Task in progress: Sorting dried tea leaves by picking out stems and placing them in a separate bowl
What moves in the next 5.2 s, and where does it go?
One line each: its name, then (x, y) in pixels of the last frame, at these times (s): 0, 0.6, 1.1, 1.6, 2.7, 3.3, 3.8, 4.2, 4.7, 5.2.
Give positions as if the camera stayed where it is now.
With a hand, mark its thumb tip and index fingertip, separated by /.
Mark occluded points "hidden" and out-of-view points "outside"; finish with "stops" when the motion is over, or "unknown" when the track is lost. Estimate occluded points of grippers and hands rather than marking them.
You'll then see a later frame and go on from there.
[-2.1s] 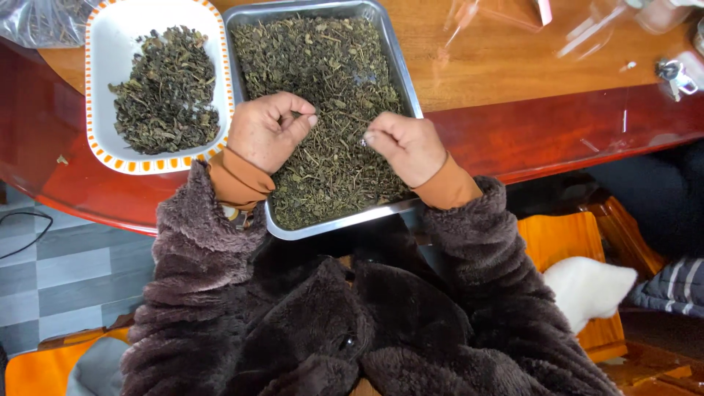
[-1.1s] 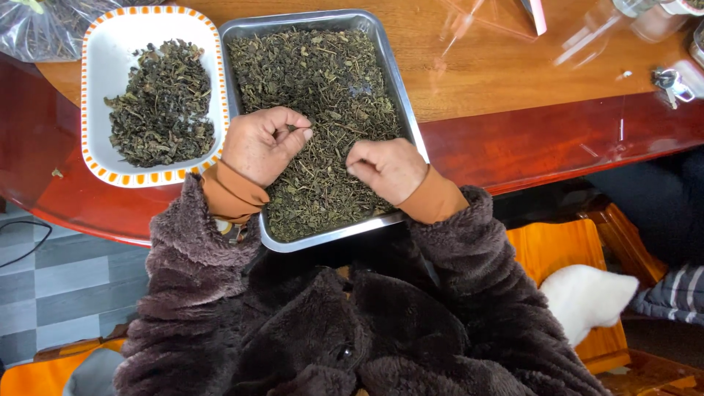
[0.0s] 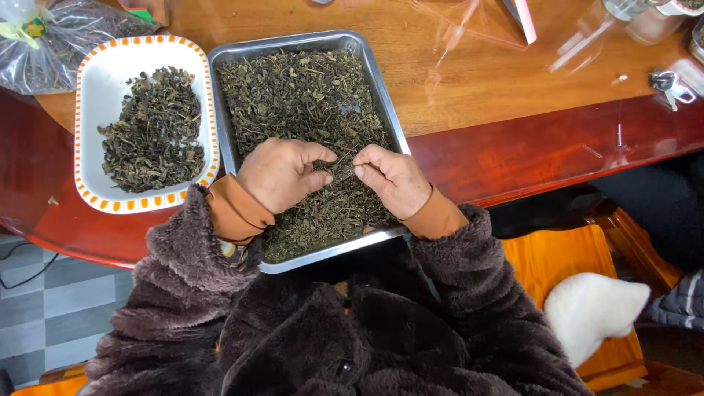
left hand: (323, 167)/(332, 158) (336, 167)/(338, 164) (309, 144)/(311, 150) (293, 148)/(284, 145) (285, 141)/(301, 138) (287, 142)/(303, 137) (287, 141)/(302, 136) (288, 138)/(302, 133) stops
right hand: (356, 166)/(352, 168) (351, 165)/(345, 171) (349, 188)/(345, 186) (352, 164)/(350, 168) (368, 159)/(363, 169) (375, 158)/(365, 157) (371, 187)/(368, 185) (326, 194)/(325, 187) (352, 185)/(346, 185) (346, 195)/(337, 189)

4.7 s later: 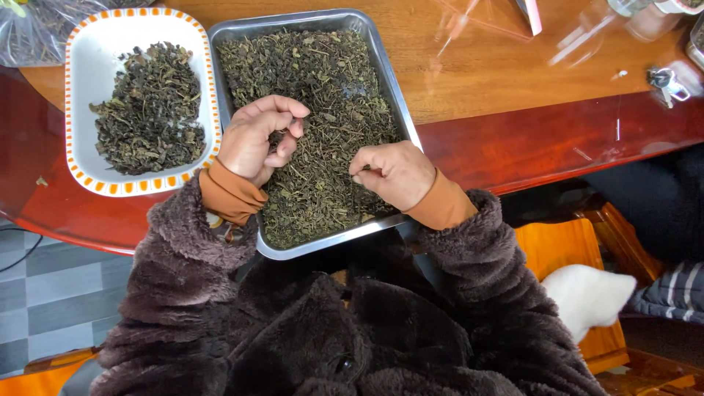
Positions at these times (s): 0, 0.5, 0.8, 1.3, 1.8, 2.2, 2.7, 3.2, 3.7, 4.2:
small bunch of picked tea stems: hidden hidden hidden (404, 160) hidden hidden hidden (398, 167) (395, 168) (379, 166)
left hand: (289, 117)/(303, 112) (291, 118)/(305, 113) (290, 119)/(306, 115) (291, 118)/(305, 114) (289, 119)/(304, 114) (291, 119)/(307, 113) (289, 117)/(306, 112) (337, 183)/(348, 186) (335, 186)/(337, 192) (310, 127)/(306, 136)
right hand: (358, 173)/(353, 172) (351, 183)/(342, 176) (357, 178)/(356, 179) (400, 133)/(388, 135) (333, 193)/(318, 172) (323, 184)/(321, 191) (345, 148)/(343, 157) (381, 151)/(377, 140) (382, 151)/(375, 142) (345, 170)/(340, 166)

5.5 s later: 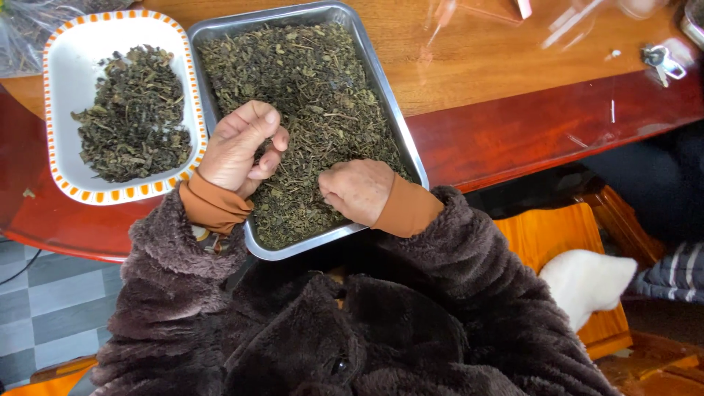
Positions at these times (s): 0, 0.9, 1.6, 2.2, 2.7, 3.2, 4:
left hand: (275, 114)/(274, 122) (278, 125)/(276, 118) (283, 126)/(283, 118) (284, 127)/(284, 118) (284, 126)/(285, 119) (287, 126)/(286, 121) (279, 117)/(279, 115)
right hand: (326, 194)/(335, 198) (332, 190)/(334, 180) (353, 143)/(346, 141) (366, 127)/(366, 132) (354, 179)/(348, 169) (348, 159)/(345, 161) (303, 201)/(289, 196)

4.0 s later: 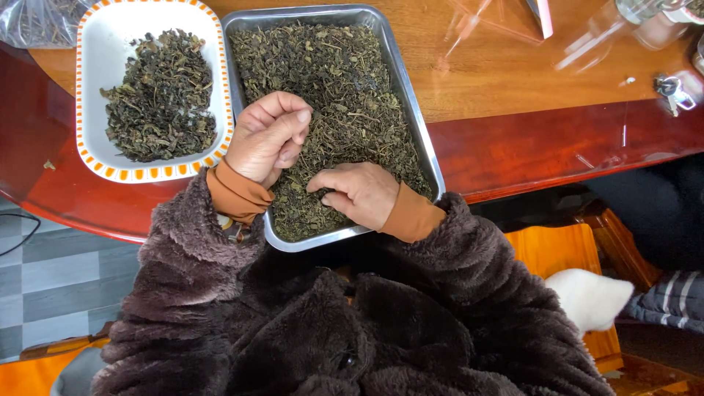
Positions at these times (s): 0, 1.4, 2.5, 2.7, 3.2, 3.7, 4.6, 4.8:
small bunch of picked tea stems: hidden (390, 168) (375, 174) hidden hidden hidden hidden hidden
left hand: (308, 111)/(308, 110) (317, 200)/(310, 204) (285, 146)/(290, 146) (279, 145)/(287, 140) (278, 134)/(287, 148) (301, 117)/(310, 153) (305, 128)/(322, 139) (310, 129)/(324, 136)
right hand: (322, 197)/(309, 190) (386, 125)/(369, 148) (362, 144)/(352, 156) (347, 170)/(338, 167) (343, 172)/(334, 173) (331, 193)/(328, 183) (371, 140)/(364, 147) (381, 127)/(374, 140)

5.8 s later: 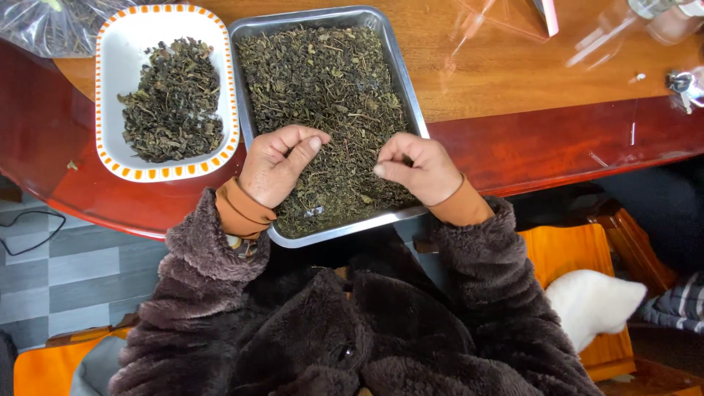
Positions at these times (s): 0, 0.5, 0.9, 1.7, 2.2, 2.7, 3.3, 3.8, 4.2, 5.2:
small bunch of picked tea stems: hidden hidden (338, 150) (299, 152) (296, 155) (294, 157) (301, 162) (307, 165) hidden hidden
left hand: (318, 136)/(329, 135) (369, 205)/(370, 200) (333, 140)/(344, 148) (303, 124)/(315, 132) (293, 122)/(308, 134) (295, 118)/(318, 141) (324, 141)/(338, 149) (303, 122)/(338, 136) (303, 142)/(323, 132) (320, 105)/(319, 106)
right hand: (376, 166)/(378, 164) (376, 145)/(373, 147) (390, 143)/(379, 138) (354, 168)/(344, 160) (353, 184)/(347, 184) (374, 152)/(369, 155) (363, 163)/(361, 159) (381, 136)/(378, 143) (390, 120)/(386, 138) (348, 117)/(355, 135)

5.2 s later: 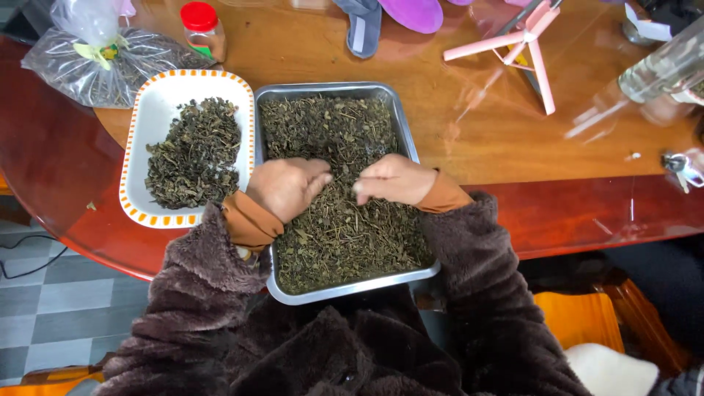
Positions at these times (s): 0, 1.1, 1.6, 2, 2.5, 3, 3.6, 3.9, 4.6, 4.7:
metal tray of dried tea leaves: (342, 187) (342, 187) (342, 187) (342, 187) (342, 187) (342, 187) (346, 186) (345, 195) (342, 212) (342, 212)
left hand: (329, 173)/(328, 172) (317, 156)/(319, 167) (319, 163)/(322, 170) (312, 162)/(317, 177) (145, 109)/(195, 116) (113, 127)/(161, 105) (206, 148)/(190, 111) (293, 162)/(298, 148) (337, 201)/(337, 197) (337, 199)/(336, 193)
right hand: (355, 184)/(360, 200) (341, 179)/(338, 171) (352, 161)/(351, 161) (373, 163)/(368, 166) (265, 90)/(246, 113) (222, 71)/(198, 85) (391, 141)/(403, 137) (401, 156)/(413, 151) (385, 177)/(386, 177) (377, 189)/(382, 182)

